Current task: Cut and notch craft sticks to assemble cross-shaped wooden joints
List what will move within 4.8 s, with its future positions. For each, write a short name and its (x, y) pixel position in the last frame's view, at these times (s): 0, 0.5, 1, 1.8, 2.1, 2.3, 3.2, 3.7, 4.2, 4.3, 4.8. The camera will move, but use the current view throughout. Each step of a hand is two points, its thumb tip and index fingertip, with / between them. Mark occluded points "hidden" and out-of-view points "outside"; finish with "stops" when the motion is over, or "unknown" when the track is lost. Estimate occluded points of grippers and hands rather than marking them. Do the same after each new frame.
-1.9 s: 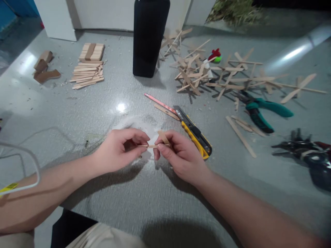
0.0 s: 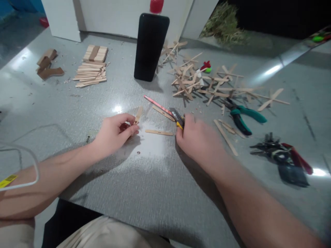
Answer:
yellow and black utility knife: (179, 121) (206, 127) (177, 167) (176, 165) (179, 165) (183, 167) (198, 167) (198, 146) (198, 170) (189, 170) (182, 168)
tapered wooden craft stick: (139, 116) (138, 113) (146, 122) (148, 123) (148, 122) (150, 122) (153, 124) (155, 131) (147, 121) (149, 124) (151, 126)
left hand: (137, 127)/(136, 127) (137, 127)/(137, 124) (139, 134)/(141, 135) (140, 136)/(142, 140) (143, 135)/(143, 138) (145, 136)/(143, 139) (144, 136)/(146, 135) (139, 133)/(148, 134) (142, 135)/(143, 135) (144, 137)/(144, 138) (148, 140)/(146, 141)
right hand: (178, 128)/(180, 121) (186, 128)/(172, 120) (155, 155)/(156, 142) (157, 152)/(157, 142) (157, 151)/(160, 140) (160, 150)/(163, 141) (170, 150)/(173, 140) (177, 140)/(173, 130) (164, 155)/(171, 141) (160, 157)/(168, 143) (156, 154)/(160, 144)

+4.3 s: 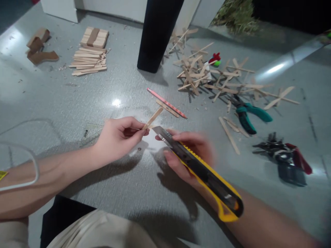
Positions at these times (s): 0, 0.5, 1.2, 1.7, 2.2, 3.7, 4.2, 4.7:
yellow and black utility knife: (201, 172) (192, 170) (211, 174) (207, 174) (206, 177) hidden (212, 193) (198, 197)
tapered wooden craft stick: (153, 118) (155, 121) (159, 121) (160, 120) (163, 121) (163, 128) (162, 140) (160, 143)
left hand: (147, 133)/(147, 133) (151, 136)/(149, 137) (154, 141)/(150, 140) (151, 138)/(150, 136) (153, 137)/(156, 134) (149, 130)/(152, 130) (149, 140)/(161, 141) (148, 141)/(155, 144)
right hand: (164, 155)/(174, 140) (160, 151)/(166, 141) (170, 150)/(179, 142) (167, 152)/(176, 142) (165, 155)/(175, 143) unknown

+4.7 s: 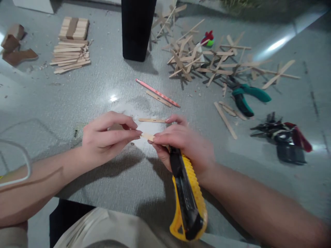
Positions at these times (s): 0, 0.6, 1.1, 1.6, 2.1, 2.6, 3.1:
yellow and black utility knife: (186, 189) (173, 193) (174, 187) (177, 187) (165, 177) (202, 111) hidden
tapered wooden craft stick: (147, 137) (145, 140) (138, 131) (134, 134) (135, 133) (122, 102) (120, 103)
left hand: (136, 136)/(142, 138) (136, 135)/(138, 138) (115, 108)/(113, 109) (115, 112)/(120, 114) (130, 130)/(135, 132) (117, 111)/(116, 100) (115, 105)/(115, 96)
right hand: (153, 141)/(154, 147) (153, 148)/(149, 154) (154, 145)/(152, 151) (153, 143)/(152, 150) (150, 144)/(146, 147) (183, 98)/(182, 98) unknown

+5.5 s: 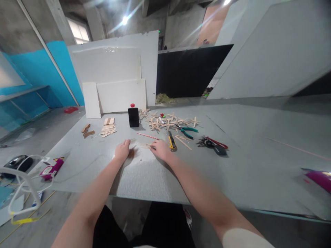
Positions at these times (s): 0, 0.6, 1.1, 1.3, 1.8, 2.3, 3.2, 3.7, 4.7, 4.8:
tapered wooden craft stick: (132, 141) (140, 134) (142, 136) (144, 137) (147, 137) (146, 138) (151, 143) stops
slotted wooden craft stick: (146, 145) (154, 136) (147, 137) (147, 137) (148, 136) (150, 138) (152, 138) (152, 138) (149, 140) (149, 140)
left hand: (132, 148)/(130, 143) (142, 135)/(140, 133) unknown
right hand: (149, 147)/(149, 143) (151, 140)/(152, 136) (149, 141)/(149, 139) (149, 141)/(149, 139) (150, 142)/(150, 139) (151, 141)/(151, 139) (153, 140)/(153, 137) (152, 140)/(153, 137) (150, 143)/(151, 140) (150, 144)/(150, 141)

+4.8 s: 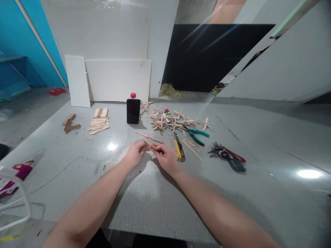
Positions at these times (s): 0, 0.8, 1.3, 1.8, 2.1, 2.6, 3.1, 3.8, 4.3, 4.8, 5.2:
tapered wooden craft stick: (149, 147) (148, 145) (147, 146) (145, 144) (144, 139) (144, 143) (144, 147) (146, 148) stops
left hand: (150, 148)/(149, 145) (151, 148)/(150, 146) (151, 146)/(150, 146) (153, 147)/(152, 148) (144, 140)/(143, 136) (142, 143)/(142, 141) (145, 146)/(143, 147) (147, 149)/(145, 148) (147, 151)/(147, 151) stops
right hand: (151, 149)/(151, 145) (151, 150)/(150, 146) (151, 149)/(150, 147) (148, 152)/(144, 150) (149, 149)/(150, 148) (149, 149)/(149, 146) (148, 151)/(148, 148) (148, 151)/(148, 149) (147, 152)/(148, 151) unknown

